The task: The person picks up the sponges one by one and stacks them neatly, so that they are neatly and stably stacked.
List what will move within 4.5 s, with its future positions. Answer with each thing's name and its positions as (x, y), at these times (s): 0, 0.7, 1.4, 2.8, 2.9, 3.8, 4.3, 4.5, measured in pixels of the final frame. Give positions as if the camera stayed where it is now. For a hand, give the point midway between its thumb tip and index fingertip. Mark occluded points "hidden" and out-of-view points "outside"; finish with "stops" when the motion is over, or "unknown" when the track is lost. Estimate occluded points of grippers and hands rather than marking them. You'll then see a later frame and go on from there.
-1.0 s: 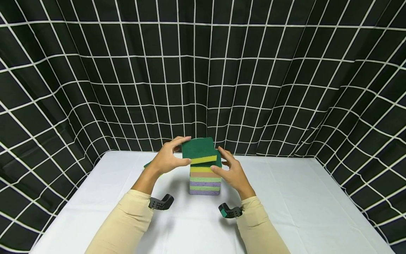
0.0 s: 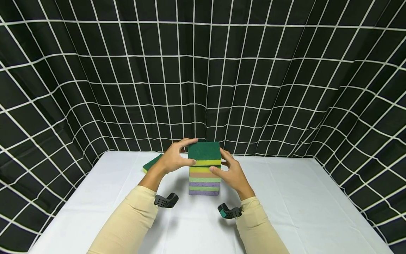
left hand: (200, 150) (201, 151) (201, 150) (185, 142) (181, 140) (153, 147) (152, 156) (153, 161)
right hand: (218, 157) (219, 156) (221, 149) stops

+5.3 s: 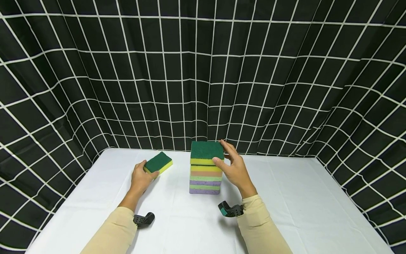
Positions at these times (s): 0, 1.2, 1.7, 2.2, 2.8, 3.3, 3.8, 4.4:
green and yellow sponge: (158, 164) (155, 162) (154, 155) (155, 151) (158, 146) (166, 142) (177, 139) (192, 137)
left hand: (154, 166) (150, 163) (148, 156) (148, 152) (152, 146) (159, 141) (170, 137) (183, 134)

